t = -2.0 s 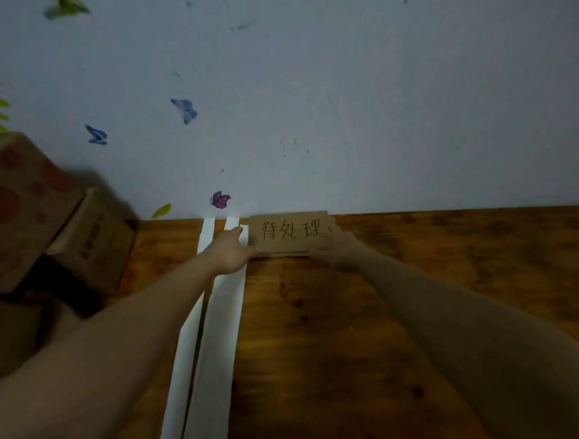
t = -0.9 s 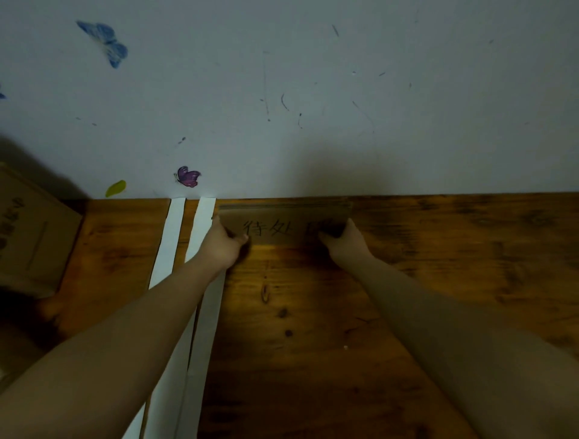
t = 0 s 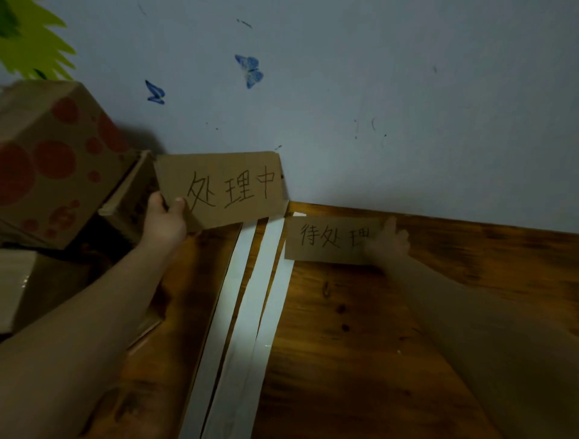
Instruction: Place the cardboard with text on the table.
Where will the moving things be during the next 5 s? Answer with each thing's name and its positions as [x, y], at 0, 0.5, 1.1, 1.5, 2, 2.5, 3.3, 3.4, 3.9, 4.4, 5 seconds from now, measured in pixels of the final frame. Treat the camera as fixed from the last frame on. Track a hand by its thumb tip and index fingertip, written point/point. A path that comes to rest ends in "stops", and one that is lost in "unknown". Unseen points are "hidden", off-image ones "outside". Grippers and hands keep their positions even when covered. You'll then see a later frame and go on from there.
cardboard sign reading 待处理: [337, 240] [327, 225] stops
cardboard sign reading 处理中: [224, 188] [254, 200] [385, 213] [427, 259] [451, 240] stops
cardboard sign reading 已完成: hidden hidden [299, 186] [335, 200] [346, 202] [440, 208] outside outside outside [578, 258] [578, 258]
cardboard sign reading 异常: hidden hidden hidden hidden hidden hidden [490, 198] [493, 204] [491, 213] outside outside
left hand: [178, 197]/[176, 187] [209, 206]/[208, 195] [263, 197]/[265, 188] [300, 210]/[301, 202] [318, 213]/[312, 201] [401, 209]/[401, 203] [512, 215]/[508, 215] [520, 220]/[516, 220] [523, 226]/[517, 226] outside outside
right hand: [366, 240]/[386, 222] [327, 231]/[330, 228] [440, 230]/[446, 220] [464, 266]/[485, 250] [461, 265]/[464, 245] [499, 222]/[496, 216] outside outside outside outside outside

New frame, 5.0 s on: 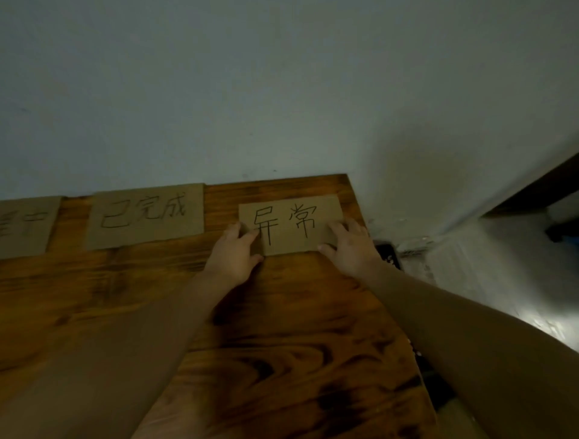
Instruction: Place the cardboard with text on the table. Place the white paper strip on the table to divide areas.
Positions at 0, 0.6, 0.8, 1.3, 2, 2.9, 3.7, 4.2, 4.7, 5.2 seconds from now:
cardboard sign reading 异常: [291, 224] [303, 197] stops
left hand: [262, 251]/[253, 221] [237, 206]/[218, 177] [112, 225]/[85, 189] outside outside outside outside outside outside outside
right hand: [317, 243]/[330, 220] [284, 197]/[303, 171] [179, 206]/[206, 170] outside outside outside outside outside outside outside

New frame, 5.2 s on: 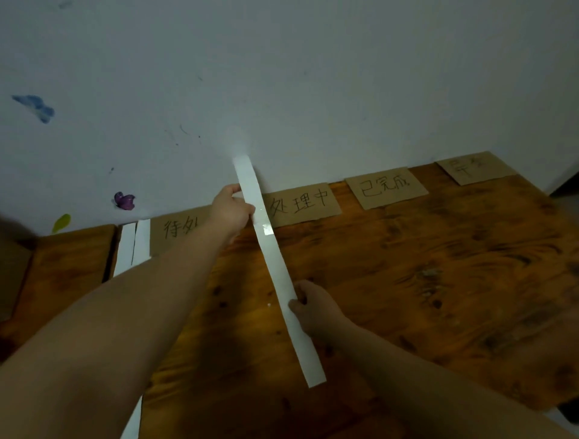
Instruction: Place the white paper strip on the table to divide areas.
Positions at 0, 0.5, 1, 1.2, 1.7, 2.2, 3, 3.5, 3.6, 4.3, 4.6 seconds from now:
white paper strip: [277, 267] [280, 311] [281, 330] stops
white paper strip: [141, 249] [141, 249] [141, 249] [141, 249] [141, 249] [141, 249] [227, 346] [224, 354] [222, 357] [257, 368] [315, 342]
left hand: [251, 210]/[241, 186] [271, 276]/[264, 250] [279, 304]/[272, 275] [284, 309]/[276, 278] [257, 307]/[243, 271] outside/[124, 389] outside outside outside outside/[229, 435] [319, 368]/[305, 334]
right hand: [289, 300]/[289, 282] [288, 346]/[279, 326] [295, 394]/[285, 369] [296, 393]/[281, 358] [283, 382]/[270, 350] outside outside outside outside outside outside

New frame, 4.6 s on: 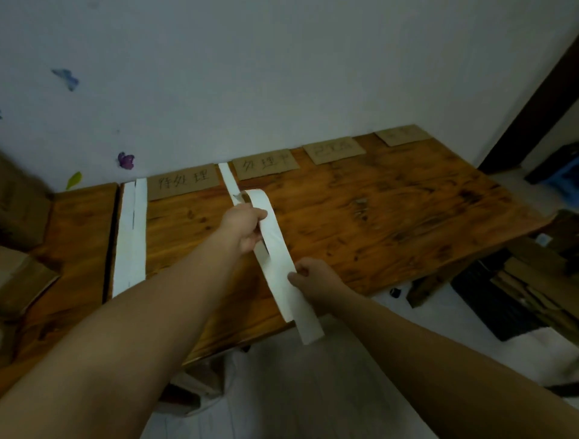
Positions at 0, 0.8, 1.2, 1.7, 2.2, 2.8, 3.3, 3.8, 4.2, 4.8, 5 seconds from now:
white paper strip: [278, 249] [332, 186] [330, 201] [337, 213] [342, 214] stops
white paper strip: [138, 253] [138, 253] [138, 253] [138, 253] [138, 253] [138, 253] [138, 253] [135, 277] [144, 275] [144, 294] [148, 299]
left hand: [266, 214]/[260, 205] [319, 129]/[314, 123] [324, 171]/[303, 151] [336, 195]/[326, 179] [334, 193]/[320, 177] [268, 203]/[247, 186] [127, 324]/[124, 286] [116, 363]/[113, 326] [121, 361]/[119, 324] [157, 323]/[159, 315] [152, 312]/[154, 304]
right hand: [288, 273]/[289, 277] [347, 201]/[344, 200] [353, 213]/[344, 200] [358, 229]/[347, 222] [360, 230]/[349, 225] [302, 216]/[290, 201] [185, 308]/[185, 290] [139, 389]/[132, 362] [166, 378]/[167, 354] [140, 364]/[160, 339] [165, 354]/[175, 341]

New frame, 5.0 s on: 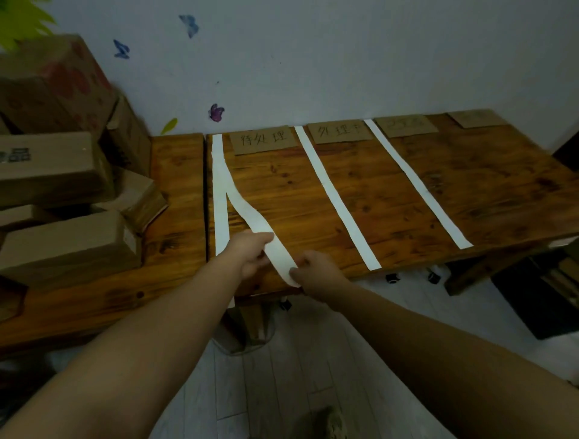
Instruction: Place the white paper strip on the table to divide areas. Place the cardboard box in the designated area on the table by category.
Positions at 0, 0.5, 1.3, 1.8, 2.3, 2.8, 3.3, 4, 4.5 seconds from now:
white paper strip: [262, 228] [331, 236] [532, 174] [543, 135] [524, 168] [514, 167] [521, 169] stops
left hand: [273, 236]/[270, 232] [324, 197]/[320, 193] [528, 123]/[532, 120] [527, 87]/[525, 83] [504, 148]/[486, 132] [491, 163]/[479, 151] [479, 142]/[453, 133] [329, 200]/[277, 184] [26, 214]/outside
right hand: [288, 270]/[290, 264] [346, 256]/[350, 265] [534, 202]/[546, 206] [545, 153]/[536, 151] [524, 171]/[514, 161] [513, 183]/[498, 171] [505, 157]/[490, 146] [386, 165]/[363, 145] [145, 161]/[127, 138]

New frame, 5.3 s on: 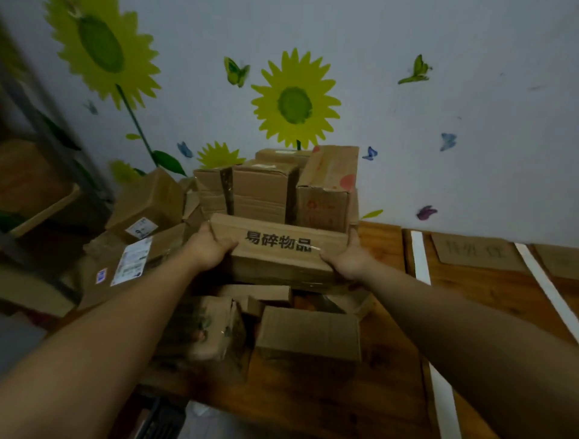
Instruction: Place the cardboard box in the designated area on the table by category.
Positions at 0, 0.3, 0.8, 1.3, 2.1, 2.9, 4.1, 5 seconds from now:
long cardboard box marked 易碎物品: [279, 251] [276, 251] [318, 262] [365, 262] hidden outside outside hidden
left hand: [235, 240]/[209, 222] [224, 224]/[213, 232] [228, 282]/[212, 267] [222, 303]/[214, 249] unknown
right hand: [320, 252]/[350, 227] [325, 253]/[352, 227] [420, 263]/[434, 243] [494, 306]/[531, 237] unknown

